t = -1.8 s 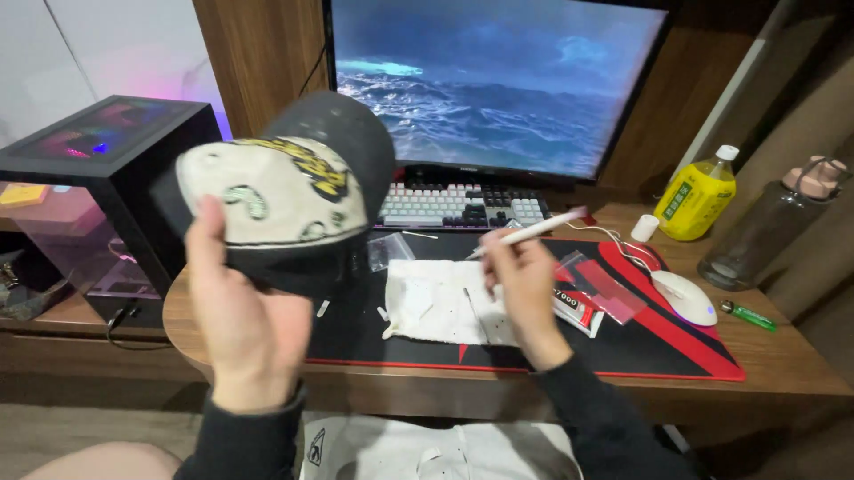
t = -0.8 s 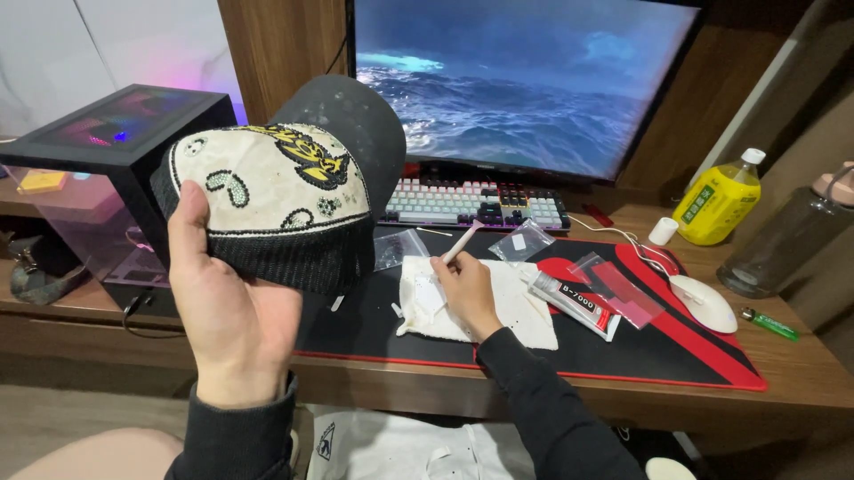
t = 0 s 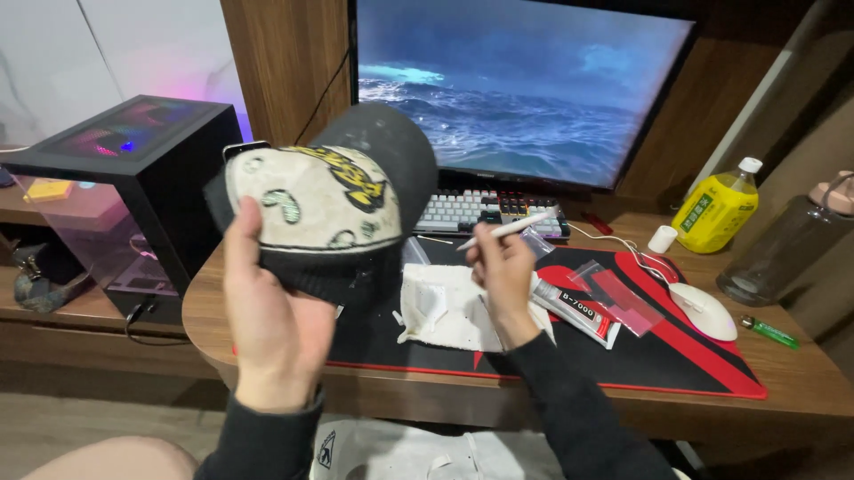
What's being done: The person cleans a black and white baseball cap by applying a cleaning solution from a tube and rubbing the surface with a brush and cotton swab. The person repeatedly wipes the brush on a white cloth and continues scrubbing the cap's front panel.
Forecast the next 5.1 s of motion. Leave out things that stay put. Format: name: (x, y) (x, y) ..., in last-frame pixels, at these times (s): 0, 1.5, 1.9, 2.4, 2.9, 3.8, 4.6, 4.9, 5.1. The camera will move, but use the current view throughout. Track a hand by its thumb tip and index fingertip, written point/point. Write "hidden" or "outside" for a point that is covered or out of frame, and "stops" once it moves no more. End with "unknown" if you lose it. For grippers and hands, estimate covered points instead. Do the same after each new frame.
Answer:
black and white baseball cap: (327, 203) (499, 286) (499, 286) (502, 288) (501, 285) (503, 285) (508, 271) (476, 258) (428, 240)
white pen tool with pink end: (510, 228) (685, 305) (684, 307) (693, 304) (679, 306) (681, 301) (694, 256) (677, 234) (627, 231)
left hand: (248, 202)/(291, 162) (442, 279)/(490, 253) (442, 281)/(490, 252) (443, 280)/(491, 256) (443, 280)/(492, 258) (443, 280)/(493, 257) (427, 269)/(473, 238) (403, 254)/(446, 228) (369, 238)/(396, 214)
right hand: (479, 227)/(476, 234) (581, 284)/(569, 299) (576, 285)/(567, 300) (591, 284)/(575, 297) (573, 286)/(558, 301) (579, 284)/(562, 302) (631, 246)/(605, 267) (636, 214)/(609, 238) (591, 218)/(577, 227)

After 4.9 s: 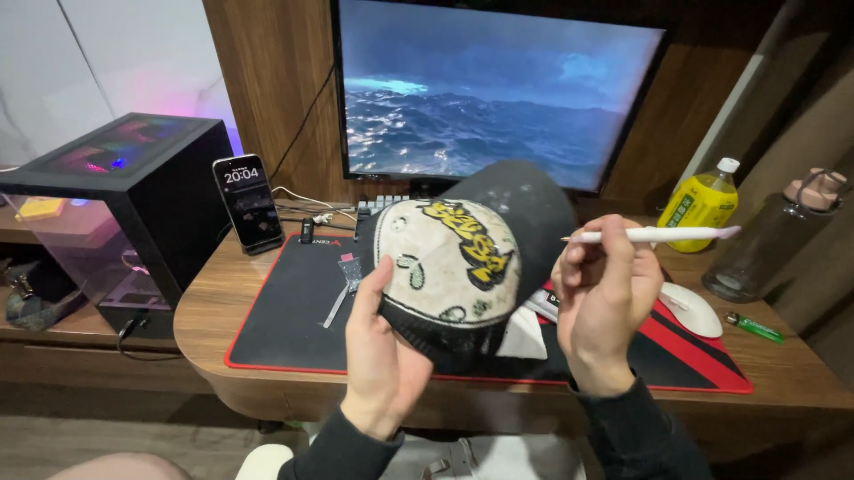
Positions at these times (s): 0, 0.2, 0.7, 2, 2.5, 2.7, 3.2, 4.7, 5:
black and white baseball cap: (460, 264) (414, 248) (293, 210) (317, 218) (378, 238) (423, 252) (465, 267) stops
white pen tool with pink end: (651, 235) (607, 233) (457, 263) (454, 261) (553, 230) (578, 239) (615, 294) (610, 304) (607, 303)
left hand: (389, 262)/(431, 236) (356, 247)/(383, 224) (222, 219)/(248, 185) (249, 223)/(270, 196) (317, 235)/(343, 208) (356, 254)/(390, 225) (395, 277)/(446, 239) stops
right hand: (612, 217)/(588, 240) (572, 222)/(559, 231) (431, 273)/(436, 278) (430, 270)/(433, 275) (517, 227)/(509, 240) (534, 240)/(528, 260) (523, 283)/(524, 288) (519, 289)/(520, 291) (515, 291)/(517, 291)

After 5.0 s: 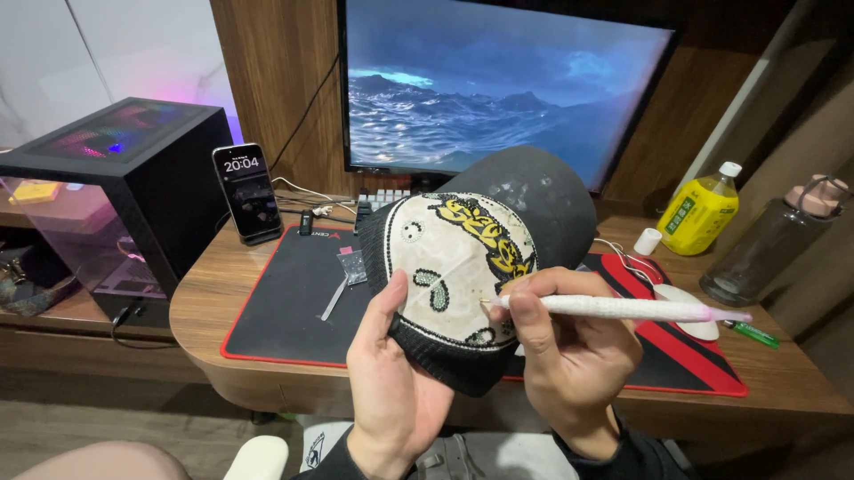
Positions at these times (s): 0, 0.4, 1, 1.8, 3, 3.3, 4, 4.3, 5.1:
black and white baseball cap: (470, 264) (471, 266) (471, 264) (473, 271) (238, 203) (258, 197) (295, 197) stops
white pen tool with pink end: (617, 308) (619, 300) (616, 298) (617, 264) (458, 258) (450, 260) (448, 262) (450, 271) (457, 257)
left hand: (402, 276)/(449, 242) (401, 276)/(449, 240) (402, 277)/(449, 242) (405, 273)/(451, 236) (179, 210)/(207, 168) (190, 203)/(220, 158) (225, 198)/(268, 154) stops
right hand: (523, 293)/(525, 292) (528, 285)/(529, 291) (524, 286)/(526, 290) (551, 261)/(542, 272) (437, 266)/(436, 274) (425, 271)/(426, 277) (424, 277)/(426, 288) (427, 289)/(429, 298) (438, 266)/(441, 282)

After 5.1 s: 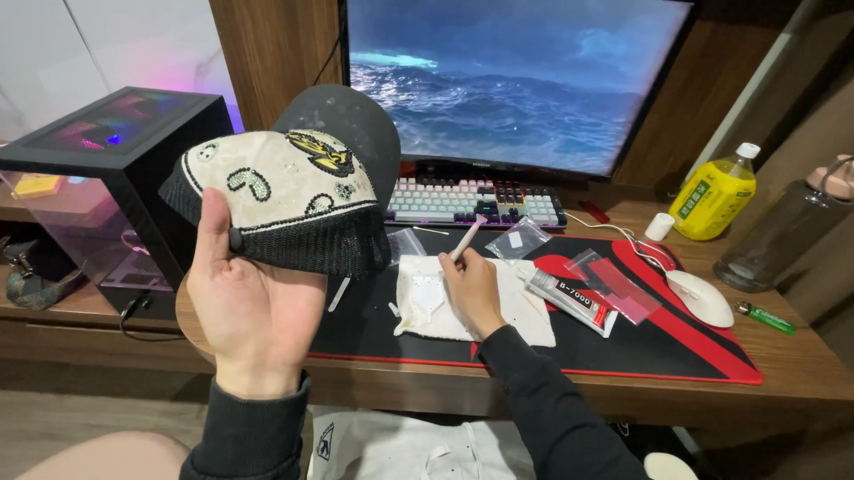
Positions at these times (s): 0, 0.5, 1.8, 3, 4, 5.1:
black and white baseball cap: (287, 187) (291, 190) (486, 262) (481, 262) (485, 253) (484, 242)
white pen tool with pink end: (462, 245) (459, 246) (683, 274) (675, 277) (673, 286) (676, 337)
left hand: (212, 191)/(257, 144) (217, 193)/(261, 146) (436, 274)/(495, 236) (430, 276)/(488, 234) (422, 271)/(475, 235) (420, 279)/(466, 237)
right hand: (442, 254)/(445, 271) (441, 256)/(446, 273) (588, 256)/(575, 272) (574, 261)/(565, 272) (568, 268)/(556, 283) (556, 301)/(554, 307)

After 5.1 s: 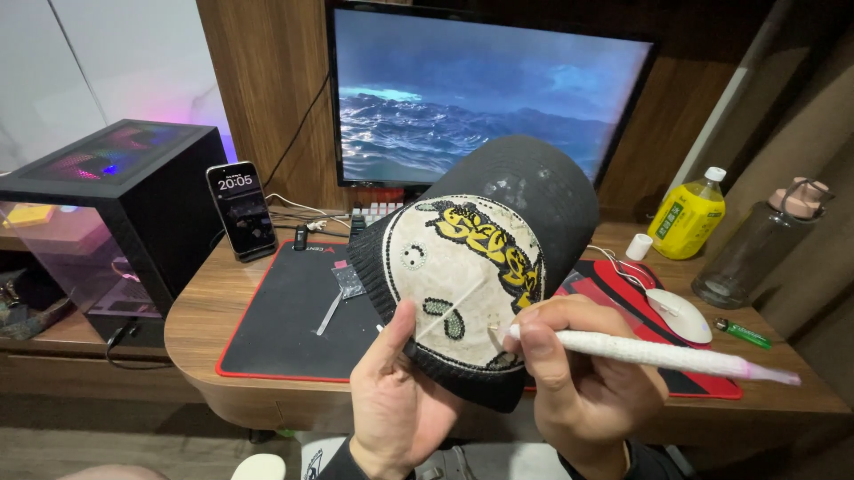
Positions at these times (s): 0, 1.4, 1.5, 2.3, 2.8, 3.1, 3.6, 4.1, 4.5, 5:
black and white baseball cap: (470, 267) (481, 281) (481, 281) (481, 278) (481, 277) (474, 278) (447, 279) (339, 217) (283, 199) (304, 208)
white pen tool with pink end: (647, 353) (638, 282) (632, 291) (634, 302) (640, 301) (670, 273) (612, 232) (533, 242) (450, 267) (446, 267)
left hand: (409, 303)/(453, 262) (409, 294)/(464, 263) (408, 292)/(468, 263) (409, 296)/(466, 266) (408, 296)/(459, 264) (397, 284)/(437, 255) (392, 279)/(424, 252) (274, 234)/(302, 196) (214, 230)/(241, 188) (235, 230)/(262, 191)
right hand: (536, 322)/(536, 328) (561, 281)/(548, 293) (544, 289)/(536, 303) (542, 293)/(533, 309) (549, 294)/(538, 304) (592, 266)/(585, 275) (557, 224)/(553, 233) (500, 239)/(493, 249) (425, 275)/(429, 281) (421, 276)/(426, 282)

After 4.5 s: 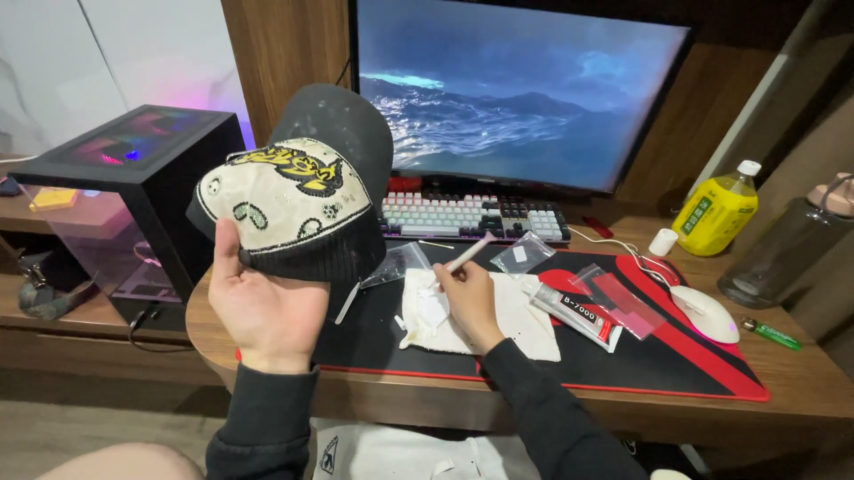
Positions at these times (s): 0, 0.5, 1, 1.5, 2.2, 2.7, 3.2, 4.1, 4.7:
black and white baseball cap: (296, 187) (317, 196) (353, 207) (406, 342) (431, 399) (426, 383) (358, 245) (461, 263) (468, 272)
B-7000 tube: (578, 315) (578, 315) (578, 315) (578, 315) (578, 315) (578, 315) (578, 315) (556, 299) (725, 191)
left hand: (227, 218)/(255, 176) (249, 218)/(275, 179) (286, 224)/(313, 188) (368, 261)/(402, 266) (432, 306)/(445, 317) (421, 290)/(443, 303) (268, 210)/(316, 198) (409, 262)/(441, 245) (425, 287)/(449, 262)
right hand: (437, 266)/(441, 272) (433, 267)/(438, 273) (434, 269)/(438, 275) (441, 272)/(443, 273) (429, 268)/(436, 270) (428, 267)/(436, 271) (478, 280)/(461, 273) (541, 316)/(547, 287) (715, 224)/(707, 153)

